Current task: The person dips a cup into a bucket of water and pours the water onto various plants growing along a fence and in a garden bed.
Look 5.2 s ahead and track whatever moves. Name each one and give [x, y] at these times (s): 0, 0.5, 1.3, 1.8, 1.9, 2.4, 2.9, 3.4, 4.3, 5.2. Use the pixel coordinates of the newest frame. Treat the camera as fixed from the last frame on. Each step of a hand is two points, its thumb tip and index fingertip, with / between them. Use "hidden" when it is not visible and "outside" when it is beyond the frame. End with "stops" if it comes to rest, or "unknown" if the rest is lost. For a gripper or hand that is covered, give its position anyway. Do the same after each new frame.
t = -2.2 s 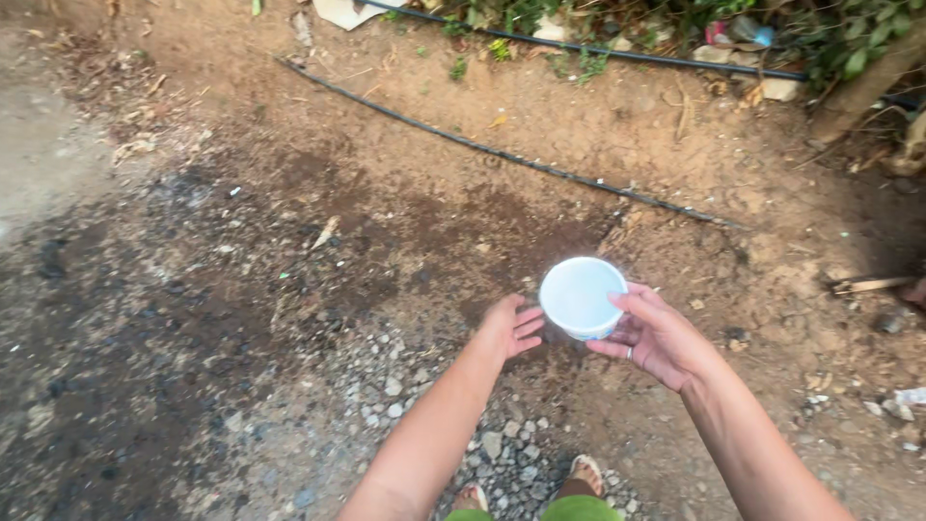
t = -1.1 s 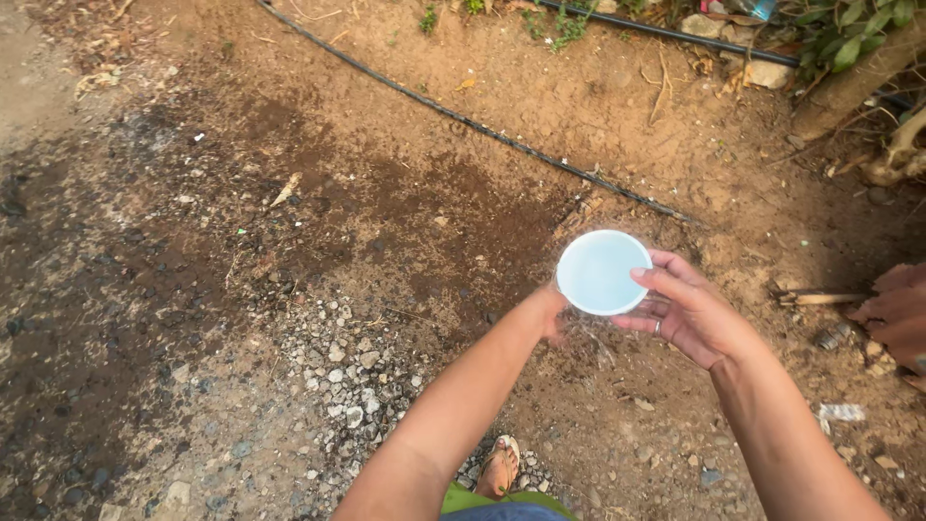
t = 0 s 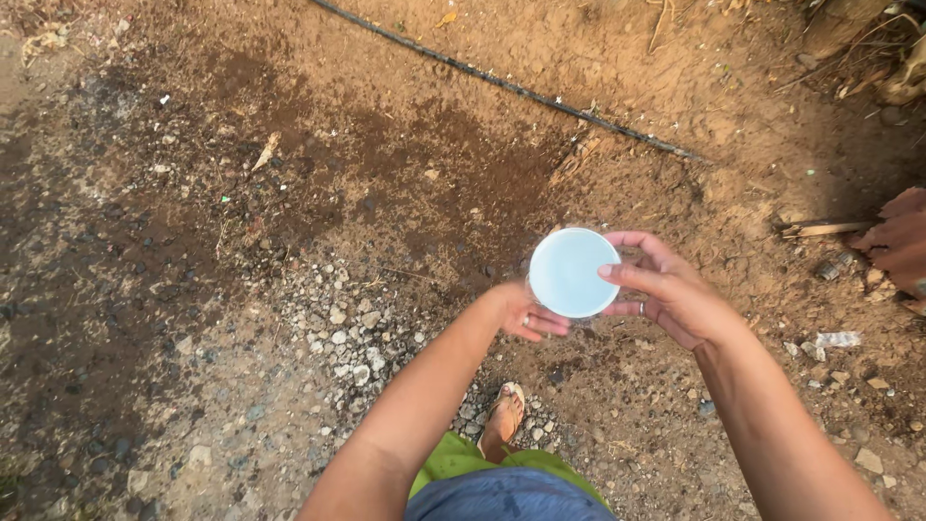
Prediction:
white plastic cup: [574, 272] [492, 283] [312, 237] [204, 189] [190, 182] [146, 143] [107, 94] [103, 92] [83, 147] [128, 243]
left hand: [554, 278]/[555, 301] [507, 275]/[520, 287] [344, 221]/[371, 216] [277, 205]/[293, 204] [271, 206]/[287, 207] [231, 185]/[248, 181] [172, 150]/[197, 156] [191, 170]/[205, 164] [192, 188]/[210, 191] [242, 252]/[259, 255]
right hand: [608, 271]/[604, 243] [518, 276]/[516, 248] [320, 226]/[330, 200] [206, 179]/[226, 157] [191, 171]/[211, 151] [143, 128]/[159, 113] [99, 76]/[112, 67] [93, 76]/[102, 66] [74, 133]/[88, 115] [116, 235]/[135, 203]

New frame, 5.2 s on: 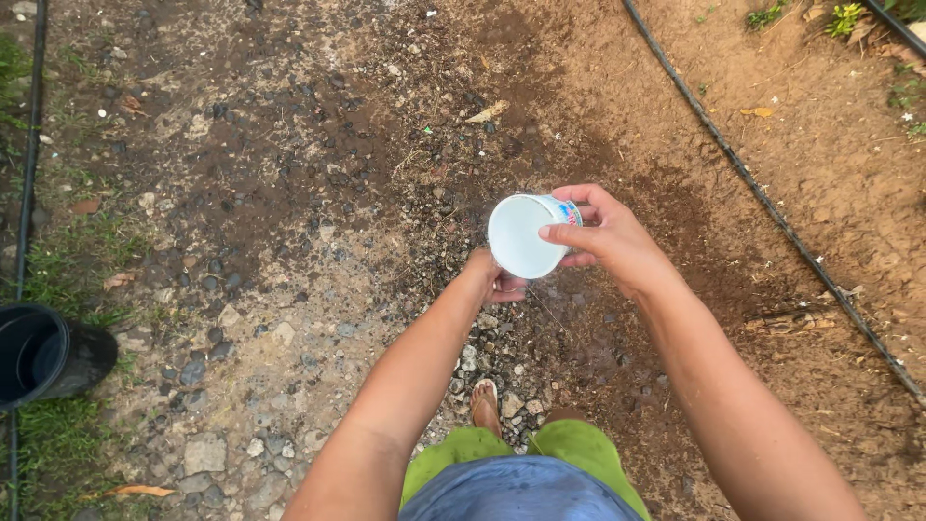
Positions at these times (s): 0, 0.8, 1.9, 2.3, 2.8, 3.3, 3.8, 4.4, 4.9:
white plastic cup: [534, 234] [559, 399] outside outside outside outside outside outside outside
left hand: [514, 245]/[519, 253] [505, 311]/[518, 313] [550, 431]/[556, 441] [539, 437]/[547, 445] [600, 475]/[606, 476] [632, 515]/[634, 510] outside outside outside
right hand: [548, 232]/[555, 197] [575, 407]/[577, 348] outside outside outside outside outside outside outside

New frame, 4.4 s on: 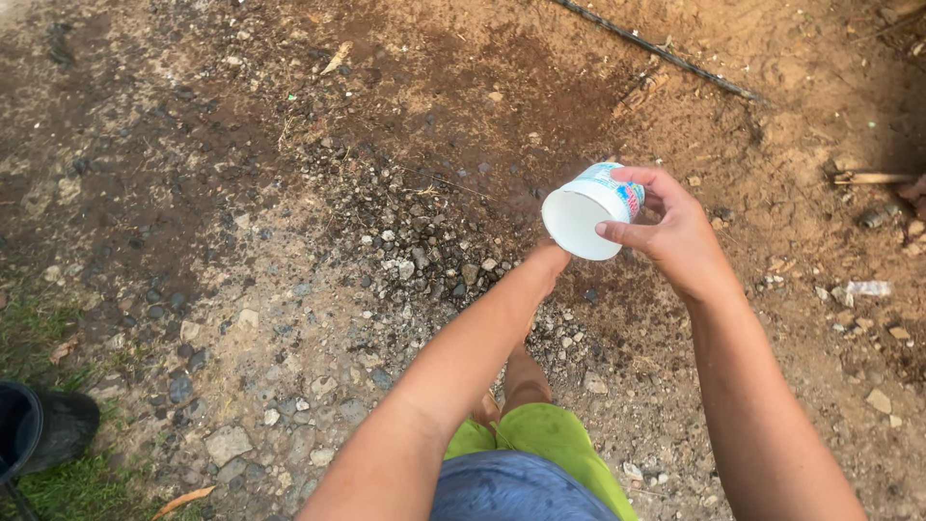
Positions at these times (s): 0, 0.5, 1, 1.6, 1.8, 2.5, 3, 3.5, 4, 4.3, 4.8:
white plastic cup: [592, 211] [601, 220] [496, 191] [401, 90] [367, 98] [46, 242] outside outside outside outside outside
left hand: [578, 235]/[571, 235] [583, 248]/[578, 240] [494, 227]/[501, 228] [443, 157]/[430, 164] [408, 151]/[360, 154] [183, 310]/[189, 313] [102, 414]/[113, 415] outside outside outside outside
right hand: [600, 233]/[612, 181] [598, 243]/[619, 191] [510, 221]/[509, 167] [417, 132]/[408, 67] [377, 94]/[384, 61] [38, 215]/[62, 207] outside outside outside outside [10, 424]/outside

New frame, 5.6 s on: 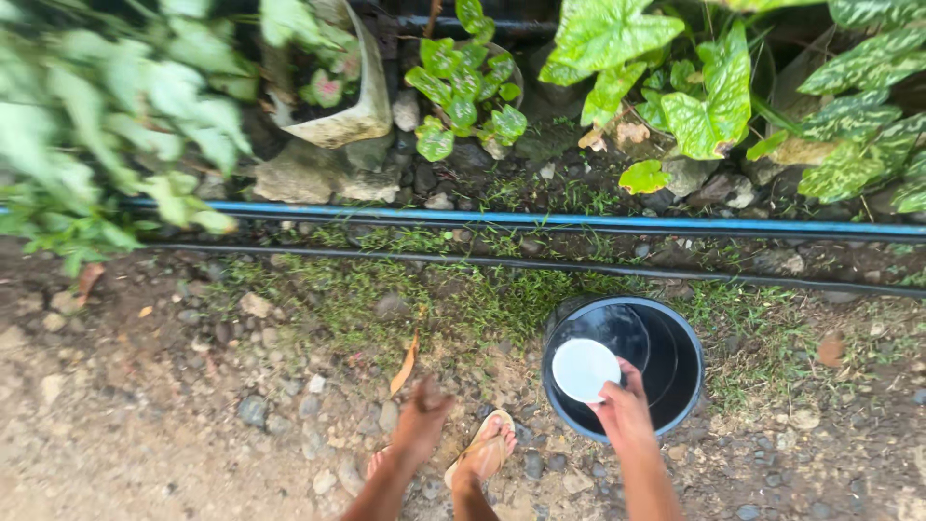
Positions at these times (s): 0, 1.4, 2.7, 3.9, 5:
white plastic cup: [586, 370] outside outside outside outside
left hand: [450, 399]/[425, 377] outside outside outside outside
right hand: [603, 391]/[614, 361] outside/[362, 490] outside outside outside

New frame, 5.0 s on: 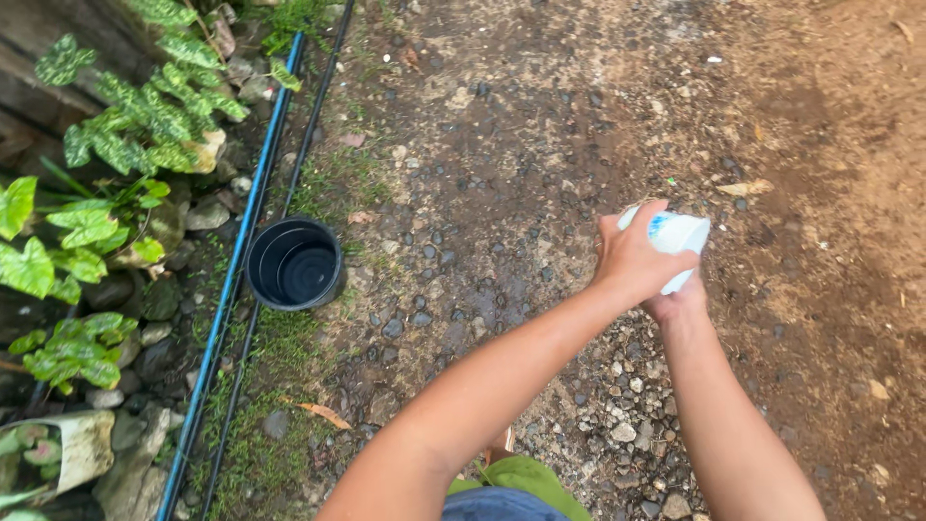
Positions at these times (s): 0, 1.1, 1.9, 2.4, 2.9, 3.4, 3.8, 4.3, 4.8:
white plastic cup: [668, 242] [559, 310] [299, 502] outside outside [161, 491] [219, 443] [247, 449] [224, 488]
black plastic bucket: [295, 265] [295, 265] [295, 265] [295, 265] [295, 265] [295, 265] [295, 265] [295, 265] [277, 275]
left hand: [690, 265]/[657, 202] [566, 316]/[544, 267] [292, 504]/[264, 461] outside outside [155, 488]/[138, 512] [213, 441]/[203, 459] [240, 447]/[232, 465] [212, 492]/[213, 509]
right hand: [683, 235]/[654, 223] [552, 294]/[536, 300] [364, 466]/[350, 471] [231, 503]/[226, 507] outside/[136, 520] [287, 321]/[298, 319] [270, 285]/[253, 274] [266, 258]/[259, 251] [264, 275]/[280, 273]

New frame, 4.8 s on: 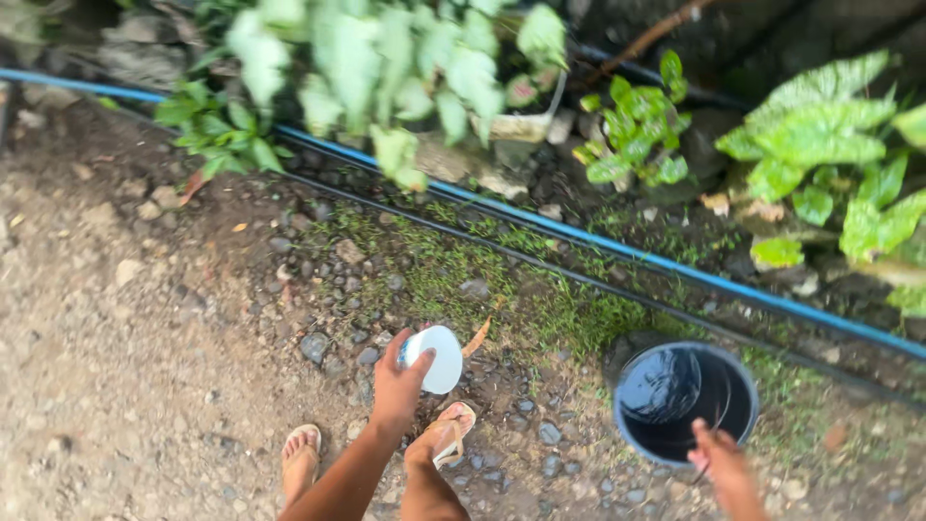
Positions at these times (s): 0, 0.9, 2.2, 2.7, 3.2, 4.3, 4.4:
white plastic cup: [431, 359] [3, 360] outside outside outside outside outside
black plastic bucket: [681, 401] [198, 378] outside outside outside outside outside
left hand: [430, 353]/[411, 331] outside/[16, 362] outside outside outside outside outside
right hand: [693, 411]/[688, 425] [160, 365]/[200, 340] outside outside outside outside outside

